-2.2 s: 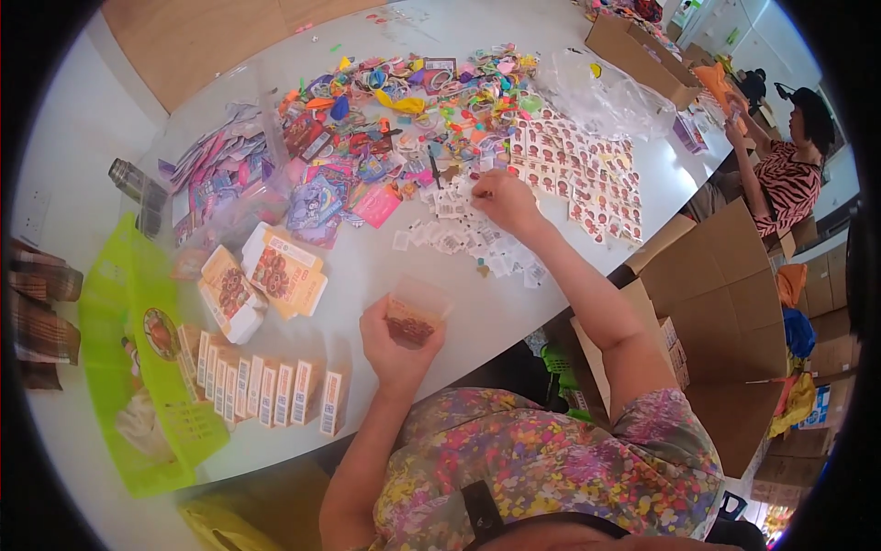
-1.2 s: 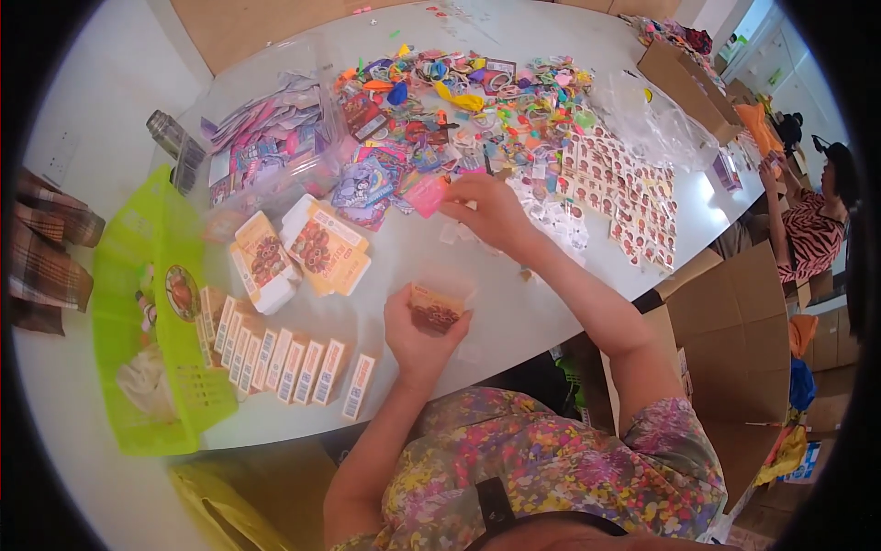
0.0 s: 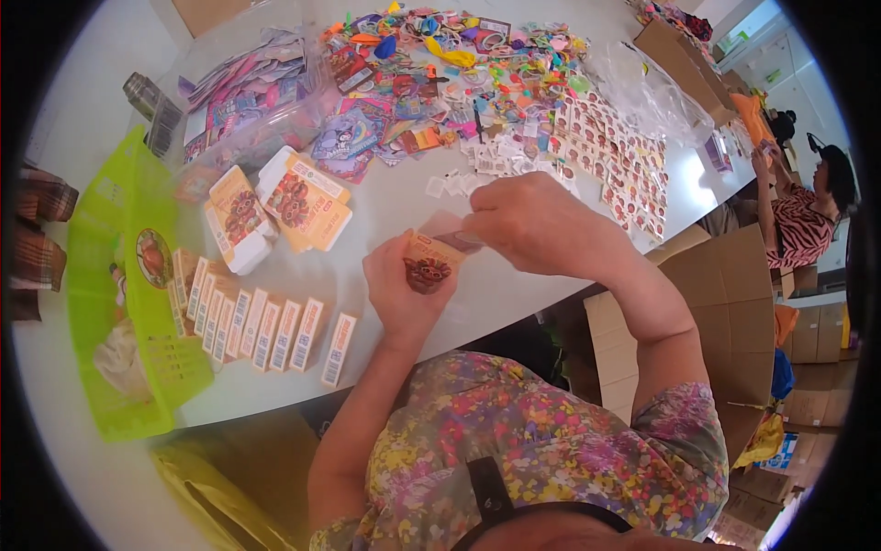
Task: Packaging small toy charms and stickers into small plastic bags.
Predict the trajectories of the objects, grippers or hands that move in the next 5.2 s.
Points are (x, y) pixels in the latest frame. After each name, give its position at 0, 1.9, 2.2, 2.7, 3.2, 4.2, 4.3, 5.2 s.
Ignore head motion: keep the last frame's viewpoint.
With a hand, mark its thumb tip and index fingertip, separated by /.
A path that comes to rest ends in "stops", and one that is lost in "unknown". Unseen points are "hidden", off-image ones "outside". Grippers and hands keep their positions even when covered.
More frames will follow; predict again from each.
small orange printed carton: (429, 262) (408, 269) (407, 273) (420, 264) (490, 267) (423, 297) (420, 297) (446, 293)
pink card with dark back: (458, 241) (426, 248) (424, 247) (437, 239) (524, 248) (440, 278) (437, 278) hidden
small cartoon sticker sheet: hidden hidden hidden (460, 201) (452, 210) (435, 208) (434, 208) (473, 227)
small yellow paper piece: hidden hidden (616, 131) (500, 173) hidden hidden hidden (496, 269)
left hand: (446, 268)/(406, 233) (437, 279)/(395, 237) (435, 279)/(392, 238) (452, 271)/(404, 233) (491, 288)/(477, 228) (453, 306)/(411, 268) (453, 306)/(408, 268) (448, 333)/(452, 260)
right hand: (492, 230)/(490, 229) (603, 138)/(605, 129) (614, 131)/(615, 135) (496, 176)/(497, 181) (501, 217)/(502, 213) (454, 240)/(453, 221) (452, 240)/(453, 224) (479, 254)/(484, 251)

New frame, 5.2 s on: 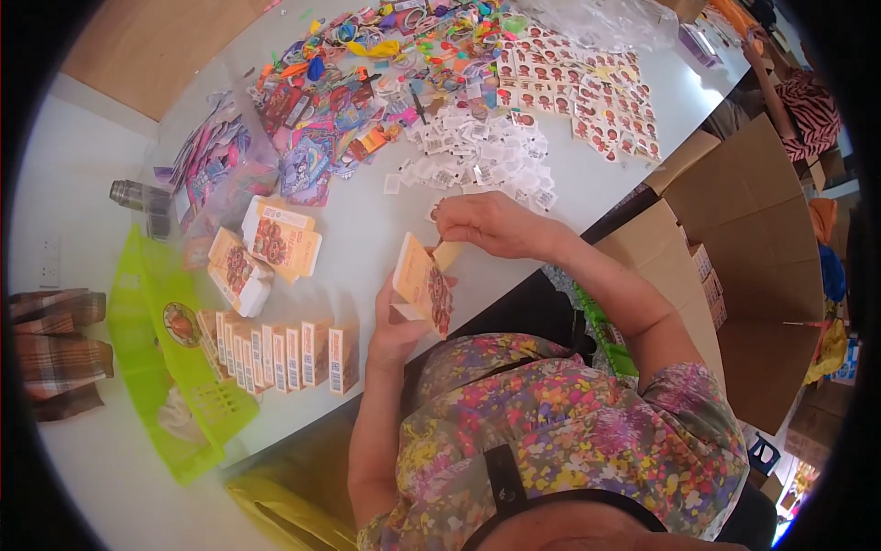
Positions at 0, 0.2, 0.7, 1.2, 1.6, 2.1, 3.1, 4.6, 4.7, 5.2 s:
small orange printed carton: (423, 285) (423, 292) (431, 277) (424, 292) (436, 295) (407, 275) (424, 276) (406, 259) stops
small yellow paper piece: (446, 253) (440, 249) (444, 228) (436, 245) (467, 181) (587, 74) stops
left hand: (428, 325)/(426, 250) (425, 331)/(430, 257) (441, 322)/(426, 251) (426, 333)/(432, 266) (445, 334)/(434, 251) (414, 311)/(403, 240) (423, 312)/(413, 242) (438, 267)/(379, 239) stops
right hand: (449, 237)/(454, 232) (441, 238)/(447, 231) (450, 208)/(446, 222) (442, 225)/(436, 233) (482, 166)/(477, 167) (581, 86)/(587, 67) (442, 220)/(445, 212) (350, 178)/(329, 169) stops

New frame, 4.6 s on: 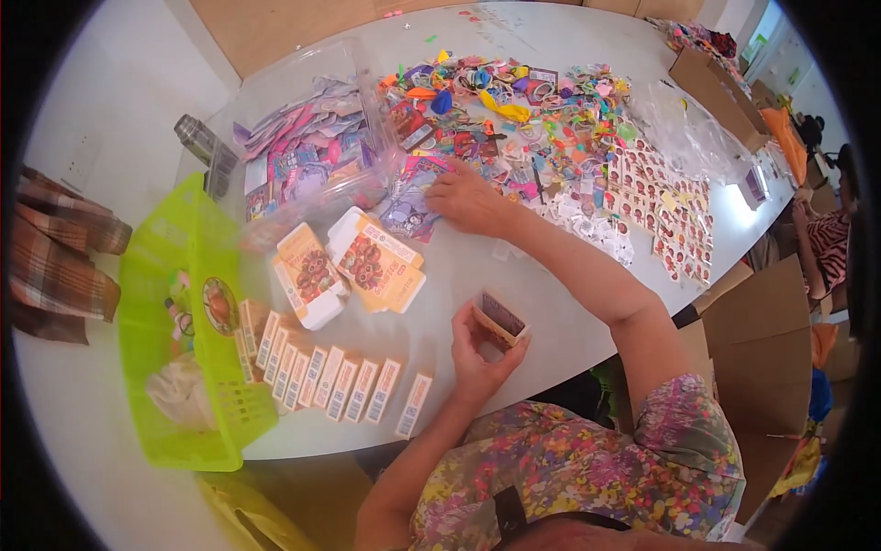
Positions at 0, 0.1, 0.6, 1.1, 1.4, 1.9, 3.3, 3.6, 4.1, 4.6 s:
purple picture card: (412, 207) (409, 207) (425, 210) (563, 315) (554, 246) (442, 224) stops
tiny pale toy charm: hidden hidden hidden hidden hidden (527, 149) (518, 282) (508, 315) hidden hidden
right hand: (445, 224)/(428, 208) (447, 225)/(430, 211) (452, 222)/(443, 212) (569, 294)/(559, 281) (556, 241)/(549, 230) (526, 161)/(519, 148) (530, 275)/(529, 282) (520, 318)/(530, 309) (524, 315)/(514, 301) (521, 316)/(517, 305)

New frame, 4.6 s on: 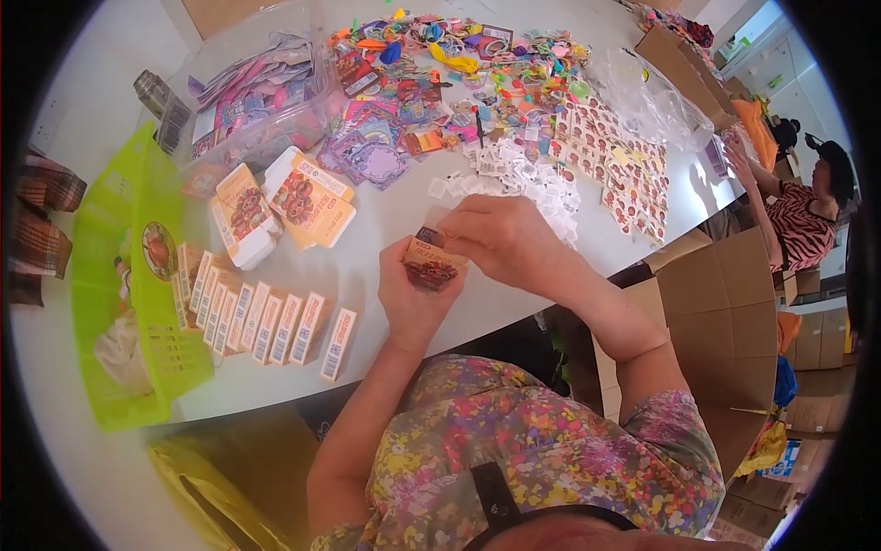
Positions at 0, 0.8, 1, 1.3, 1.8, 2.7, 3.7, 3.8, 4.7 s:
small orange printed carton: (431, 264) (474, 313) (460, 344) (454, 354) (458, 357) (448, 360) (339, 332) stops
small orange printed carton: (306, 197) (306, 197) (306, 197) (306, 197) (306, 197) (306, 197) (316, 198) (321, 201) (405, 295)
pink card with dark back: (429, 237) (470, 288) (454, 318) (453, 326) hidden hidden hidden hidden hidden
left hand: (458, 269)/(410, 239) (467, 318)/(435, 276) (457, 350)/(429, 310) (450, 364)/(430, 328) (439, 343)/(430, 330) (446, 372)/(441, 362) (359, 367)/(366, 354) (364, 370)/(370, 356) (433, 332)/(429, 248)
right hand: (451, 246)/(447, 233) (476, 268)/(469, 260) (475, 298)/(470, 287) (470, 335)/(465, 313) (469, 330)/(462, 319) (475, 356)/(462, 339) (354, 205)/(364, 213) (361, 205)/(370, 214) (469, 301)/(463, 305)

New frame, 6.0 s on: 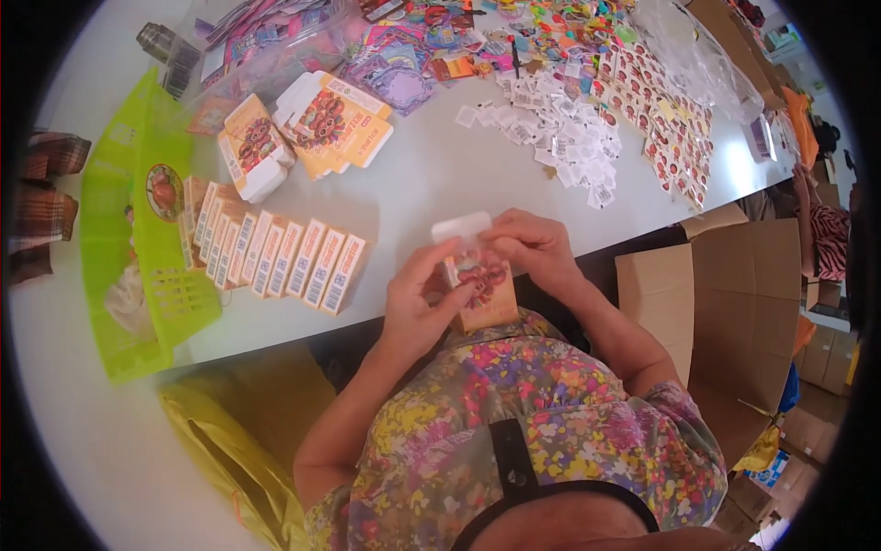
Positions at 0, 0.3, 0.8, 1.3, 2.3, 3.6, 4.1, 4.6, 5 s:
small orange printed carton: (480, 285) (487, 289) (492, 299) (501, 299) (483, 205) (497, 197) (463, 192) (470, 185) (464, 184)
purple picture card: (401, 88) (401, 88) (401, 88) (401, 88) (401, 88) (401, 88) (401, 88) (409, 101) (482, 77)
small white barcode tag: hidden hidden hidden hidden (553, 103) (510, 167) (455, 185) hidden hidden
left hand: (469, 285)/(457, 243) (466, 269)/(463, 258) (464, 269)/(462, 259) (461, 278)/(464, 274) (488, 234)/(446, 168) (496, 216)/(466, 169) (489, 213)/(434, 169) (493, 213)/(446, 166) (490, 205)/(443, 160)
right hand: (494, 250)/(480, 236) (505, 247)/(492, 241) (499, 267)/(494, 263) (506, 275)/(500, 273) (556, 112)/(560, 107) (528, 176)/(533, 168) (482, 142)/(467, 124) (418, 111)/(399, 79) (485, 63)/(492, 42)

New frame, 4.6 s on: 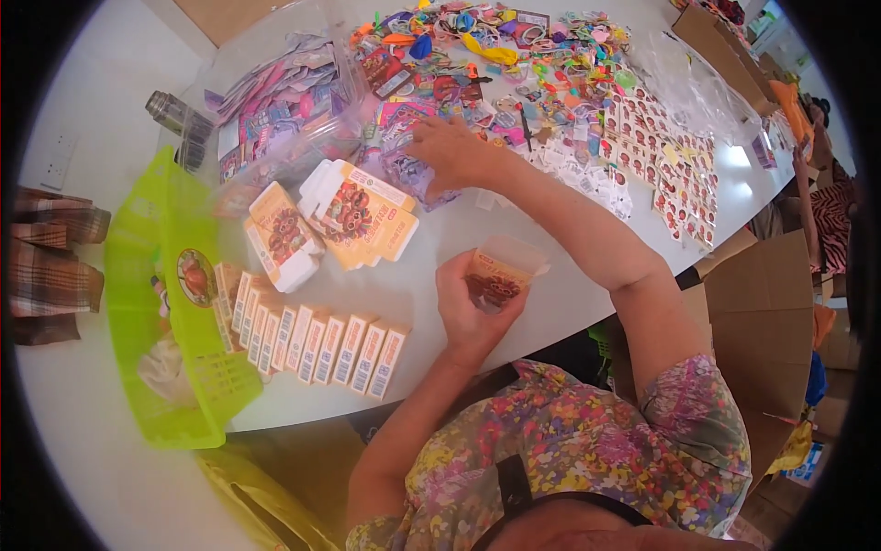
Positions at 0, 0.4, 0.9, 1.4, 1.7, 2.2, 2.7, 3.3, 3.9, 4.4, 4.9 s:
purple picture card: (428, 180) (500, 169) (536, 238) (517, 264) (508, 275) (508, 277) (507, 263) (510, 252) hidden hidden hidden
loop with green and orange charm: hidden hidden hidden hidden hidden (539, 88) (558, 85) (552, 156) (516, 235) (496, 247) (509, 241)
right hand: (438, 189)/(416, 158) (501, 151)/(506, 127) (549, 220)/(557, 208) (524, 290)/(506, 271) (546, 148)/(543, 131) (544, 95)/(542, 88) (562, 84)/(556, 75) (564, 141)/(537, 128) (519, 225)/(505, 204) (515, 252)/(494, 233) (517, 229)/(500, 216)

